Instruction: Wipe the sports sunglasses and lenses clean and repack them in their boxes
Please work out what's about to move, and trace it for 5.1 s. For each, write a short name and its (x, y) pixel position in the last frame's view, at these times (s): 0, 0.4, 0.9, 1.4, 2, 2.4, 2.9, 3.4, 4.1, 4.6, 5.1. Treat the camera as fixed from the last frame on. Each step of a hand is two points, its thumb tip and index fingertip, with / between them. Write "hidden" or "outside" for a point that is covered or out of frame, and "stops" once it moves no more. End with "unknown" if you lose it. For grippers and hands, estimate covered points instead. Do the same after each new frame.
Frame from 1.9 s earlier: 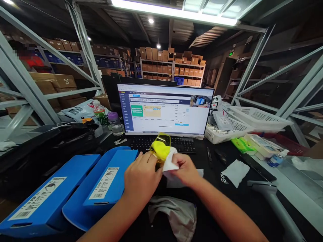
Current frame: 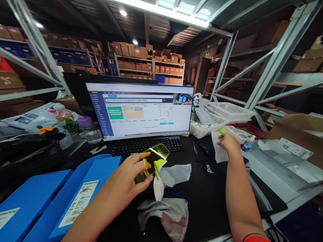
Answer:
yellow spare lens: (151, 163) (144, 167) (148, 177) (147, 172) (147, 176) (157, 174) (152, 160) (165, 156) (169, 157) (168, 162) (149, 158)
small white lens sleeve: (220, 147) (171, 160) (169, 163) (159, 168) (161, 166) (167, 186) (158, 196) (160, 183) (165, 181) (168, 187) (151, 203)
left hand: (150, 175)/(149, 171) (135, 183)/(140, 176) (140, 191)/(147, 186) (145, 182)/(142, 181) (154, 184)/(148, 182) (145, 170)/(146, 163) (145, 163)/(145, 167) (152, 172)/(154, 170) (157, 172)/(160, 167) (157, 170)/(159, 166) (141, 160)/(140, 162)
right hand: (212, 137)/(213, 136) (178, 156)/(176, 160) (176, 156)/(173, 160) (159, 176)/(150, 168) (158, 182)/(147, 180) (162, 162)/(162, 159) (161, 160)/(167, 151) (165, 159)/(177, 132) (165, 154)/(182, 133) (163, 155)/(171, 138) (160, 166)/(161, 160)

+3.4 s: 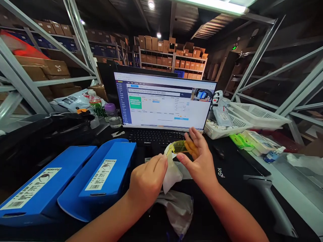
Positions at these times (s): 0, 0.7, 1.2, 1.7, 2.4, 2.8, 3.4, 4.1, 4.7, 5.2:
yellow spare lens: (179, 149) (182, 151) (180, 156) (161, 148) (164, 149) (166, 151) (165, 161) (170, 182) (164, 189) (180, 158)
small white lens sleeve: (171, 173) (178, 171) (184, 175) (170, 186) (172, 170) (163, 179) (160, 184) (165, 183) (155, 191) (180, 159)
left hand: (165, 161)/(166, 160) (169, 163)/(172, 159) (169, 161)/(171, 158) (155, 148)/(154, 150) (157, 146)/(156, 148) (159, 147)/(159, 150) (156, 147)/(159, 147) (160, 159)/(166, 155) (160, 161)/(166, 159) (173, 162)/(174, 149)
right hand: (179, 152)/(194, 128) (179, 147)/(199, 129) (177, 148)/(187, 133) (173, 158)/(174, 152) (180, 148)/(177, 152) (179, 151)/(171, 151) (180, 156)/(174, 156) (192, 161)/(188, 164) (189, 157)/(188, 160) (192, 145)/(190, 145)

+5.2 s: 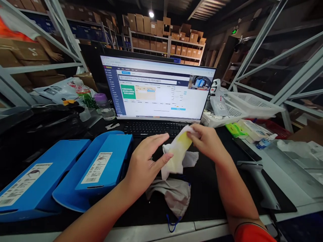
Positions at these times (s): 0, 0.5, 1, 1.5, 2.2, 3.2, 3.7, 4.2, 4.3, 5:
yellow spare lens: (178, 148) (179, 134) (186, 143) (188, 144) hidden hidden hidden hidden hidden hidden
light grey cleaning cloth: (166, 168) (166, 168) (171, 159) (169, 158) (173, 174) (166, 173) (154, 171) (162, 153) (168, 156) (172, 165)
small white lens sleeve: (177, 150) (180, 135) (188, 144) (184, 145) stops
large white sunglasses sleeve: (190, 159) (190, 159) (190, 159) (187, 160) hidden (146, 159) (171, 137) (181, 170) (183, 174) (191, 177)
red mirrored sports sunglasses: hidden hidden hidden hidden hidden (173, 149) (202, 130) (225, 113) (216, 117) (178, 130)
left hand: (171, 152)/(171, 140) (164, 145)/(165, 144) (168, 151)/(170, 148) (167, 171)/(174, 163) (174, 160)/(162, 127) (166, 155)/(167, 140) (161, 138)/(164, 137) (174, 165)/(180, 162) (173, 170)/(177, 169) (162, 145)/(150, 123)
right hand: (189, 135)/(187, 135) (189, 130)/(191, 131) (202, 149)/(199, 146) (185, 157)/(184, 153) (193, 143)/(182, 138) (187, 145)/(182, 144) (205, 131)/(203, 126) (238, 116)/(237, 118) (230, 118)/(229, 118) (190, 124)/(189, 123)

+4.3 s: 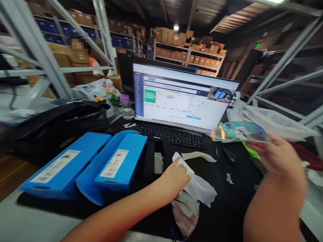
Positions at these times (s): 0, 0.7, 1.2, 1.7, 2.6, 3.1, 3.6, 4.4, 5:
light grey cleaning cloth: (182, 165) (192, 176) (192, 176) (192, 176) (192, 176) (183, 171) (184, 170) (205, 156) (192, 164)
large white sunglasses sleeve: (200, 189) (213, 194) stops
red mirrored sports sunglasses: (239, 132) (197, 140) (191, 130) (191, 133) (184, 158) (178, 147) (178, 146) (177, 143) (190, 146)
left hand: (184, 180)/(188, 179) (179, 152)/(170, 128) (179, 137)/(177, 141) (180, 143)/(179, 140) (174, 158)/(182, 146) (168, 148)/(173, 138) (170, 147)/(175, 139) (166, 149)/(170, 142) (183, 161)/(180, 144)
right hand: (258, 136)/(255, 136) (212, 136)/(209, 135) (208, 135)/(203, 139) (213, 143)/(208, 147) (205, 153)/(198, 152) (181, 153)/(181, 147) (179, 148)/(180, 144) (219, 140)/(209, 135) (182, 165)/(190, 154)

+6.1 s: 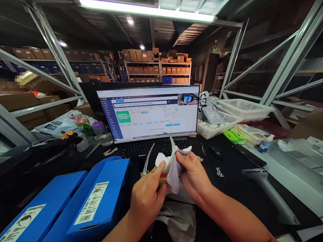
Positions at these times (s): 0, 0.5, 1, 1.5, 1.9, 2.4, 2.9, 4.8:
light grey cleaning cloth: (173, 168) (165, 169) (157, 175) (190, 148) (209, 149) (180, 184) (174, 182) hidden
red mirrored sports sunglasses: (166, 165) (167, 154) (164, 157) (156, 168) (161, 178) (157, 185) (159, 186) (167, 191)
left hand: (165, 178)/(166, 162) (159, 175)/(159, 157) (155, 175)/(152, 157) (146, 173)/(153, 155) (148, 184)/(162, 165) (148, 178)/(156, 164) (154, 180)/(160, 171) (160, 185)/(166, 182)
right hand: (177, 152)/(179, 150) (170, 160)/(172, 155) (157, 177)/(173, 187) (193, 143)/(192, 138) (204, 135)/(208, 140) (176, 185)/(183, 196) (164, 192)/(170, 179) unknown

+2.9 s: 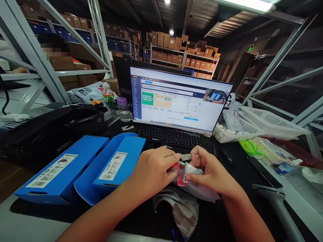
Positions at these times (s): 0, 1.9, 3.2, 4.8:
light grey cleaning cloth: (192, 172) hidden (218, 146) (185, 171)
red mirrored sports sunglasses: (179, 171) (187, 178) (184, 157) (176, 146)
left hand: (175, 164)/(182, 157) (180, 171)/(187, 170) (172, 156)/(178, 147) (167, 148)/(168, 138)

